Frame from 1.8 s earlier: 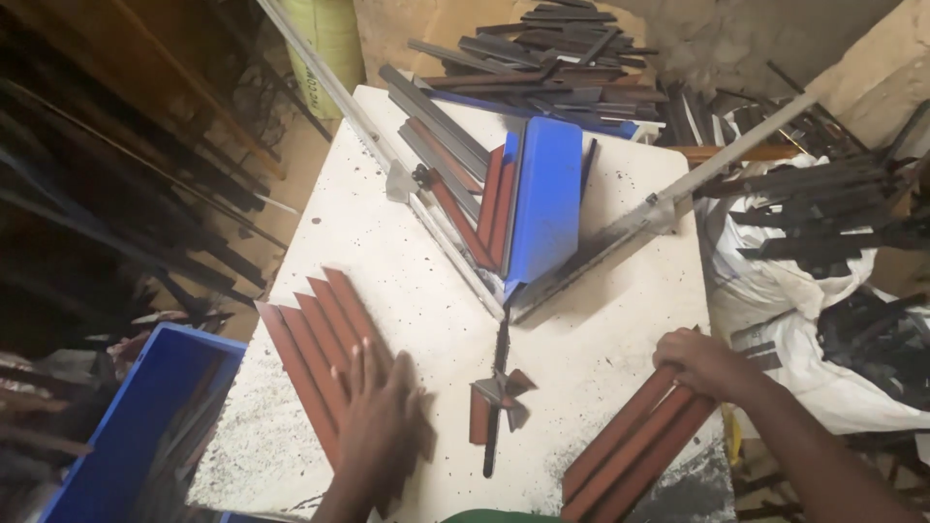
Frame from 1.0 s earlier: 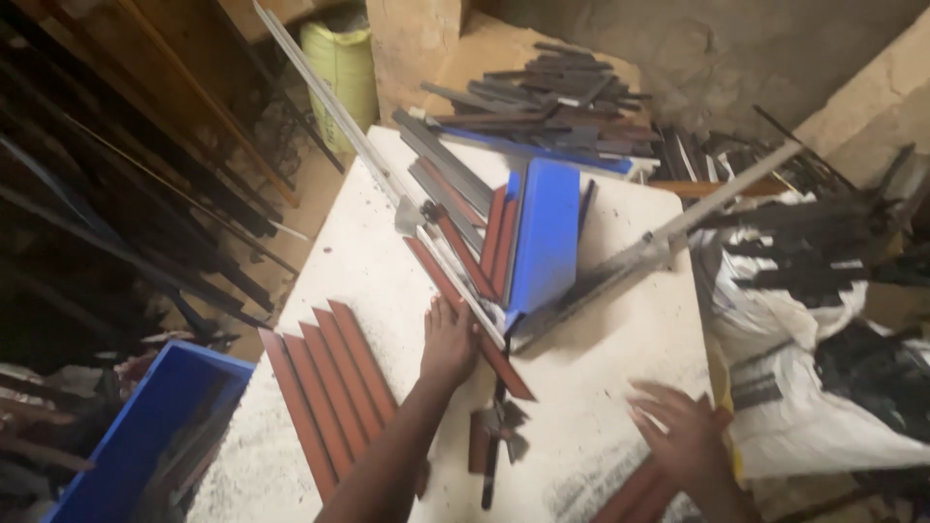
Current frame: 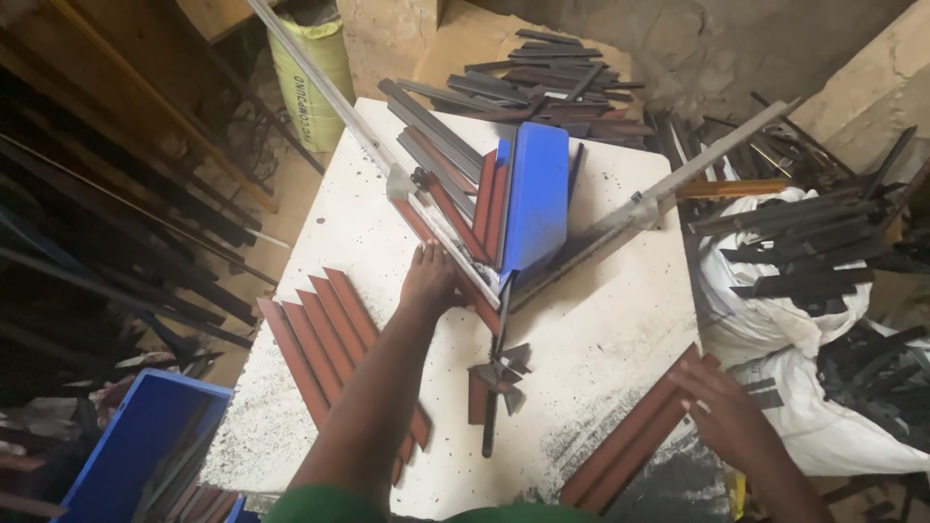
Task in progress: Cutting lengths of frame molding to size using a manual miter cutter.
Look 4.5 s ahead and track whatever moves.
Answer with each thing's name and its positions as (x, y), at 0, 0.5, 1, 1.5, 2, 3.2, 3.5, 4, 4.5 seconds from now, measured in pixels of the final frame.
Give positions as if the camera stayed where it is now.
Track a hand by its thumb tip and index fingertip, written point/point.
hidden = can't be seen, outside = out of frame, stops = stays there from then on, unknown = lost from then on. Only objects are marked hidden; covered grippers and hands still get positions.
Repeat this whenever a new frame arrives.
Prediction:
short red-brown molding strip: (448, 267) (393, 342) (338, 346) stops
short red-brown molding strip: (629, 426) (612, 441) (464, 342) (452, 284) (443, 273) (355, 332) stops
short red-brown molding strip: (644, 443) (644, 443) (644, 443) (644, 443) (644, 443) (455, 351) (446, 310) (448, 297) (447, 294)
left hand: (469, 307)/(443, 247) (435, 368)/(409, 326) (472, 354)/(450, 323) (448, 304)/(444, 262) (461, 303)/(438, 245) (451, 356)/(432, 321) (454, 306)/(436, 279) (463, 330)/(433, 267) (454, 306)/(431, 249)
right hand: (687, 404)/(674, 376) (675, 389)/(665, 377) (559, 407)/(558, 397) (672, 451)/(674, 439) (697, 429)/(696, 417) (555, 412)/(551, 396) (648, 453)/(641, 438) (661, 448)/(658, 433) (710, 475)/(706, 463)

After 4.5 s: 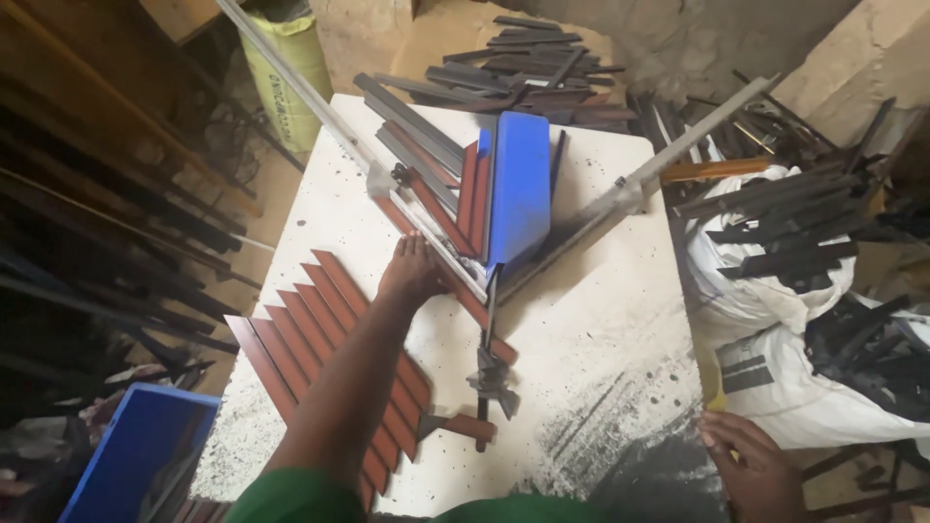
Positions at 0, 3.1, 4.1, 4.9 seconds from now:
short red-brown molding strip: (445, 276) (382, 358) stops
yellow scrap sack: (709, 378) (716, 368) (696, 373) (764, 355)
right hand: (709, 439)/(704, 427) (766, 404)/(769, 393) (738, 424)/(741, 399) (695, 352)/(689, 343)

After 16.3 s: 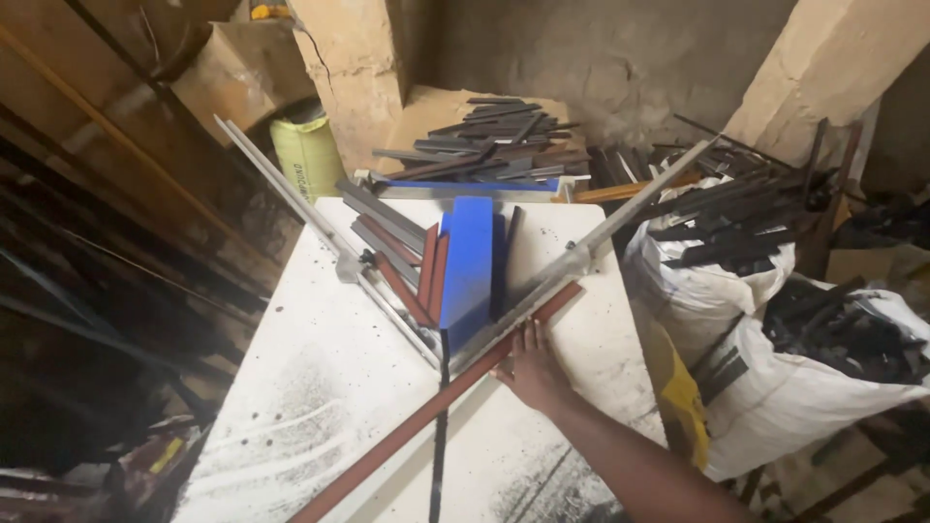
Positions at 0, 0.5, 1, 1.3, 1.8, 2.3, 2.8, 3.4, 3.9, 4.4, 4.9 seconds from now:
long red-brown molding length: (440, 402) (445, 409) (448, 404) (430, 415) (394, 430) (339, 505) (441, 442) (445, 417) (397, 424) (384, 482) (459, 415)
mitered red-brown molding piece: hidden hidden hidden hidden hidden (470, 382) (469, 410) stops
right hand: (492, 368)/(520, 323) (502, 364)/(529, 325) (503, 363)/(533, 345) (504, 358)/(523, 336) (502, 345)/(520, 327) (511, 404)/(527, 358) (494, 421)/(509, 383) (501, 370)/(536, 327) (495, 349)/(527, 327) (504, 452)/(519, 401) (512, 383)/(529, 353)

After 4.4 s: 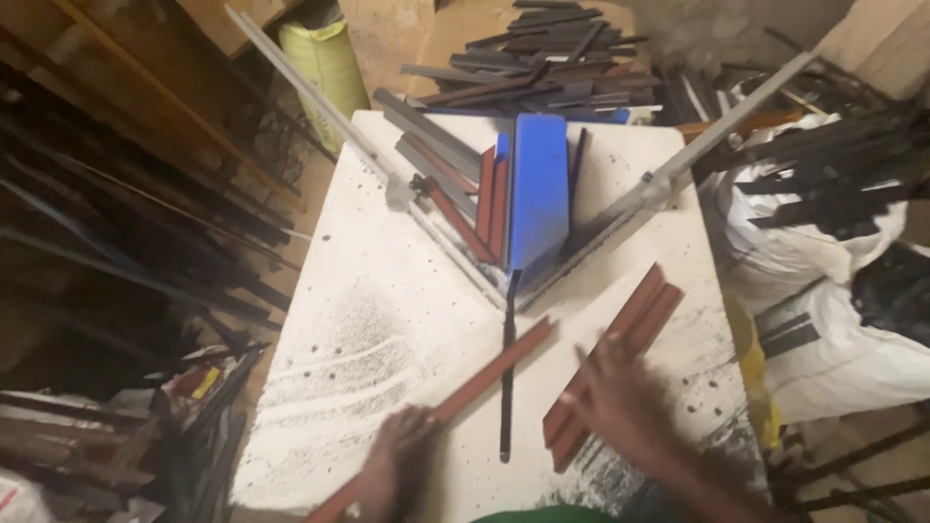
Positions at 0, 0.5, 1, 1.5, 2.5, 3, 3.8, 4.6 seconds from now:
long red-brown molding length: (433, 420) (504, 359) (465, 366) (442, 369) (497, 371) (458, 379) (385, 431) (489, 368)
mitered red-brown molding piece: (603, 353) (624, 385) stops
mitered red-brown molding piece: hidden hidden hidden hidden hidden hidden (590, 332) (597, 373)
left hand: (424, 443)/(436, 419) (421, 471)/(424, 441) (379, 446)/(397, 419) (390, 424)/(403, 400) (433, 484)/(434, 435) (383, 476)/(392, 432) (390, 464)/(403, 422) (399, 482)/(396, 441)
right hand: (563, 399)/(578, 349) (565, 330)/(582, 301) (548, 312)/(582, 275) (545, 301)/(574, 283) (567, 333)/(585, 306) (551, 315)/(584, 273) (565, 361)/(574, 322) (570, 319)/(579, 304)

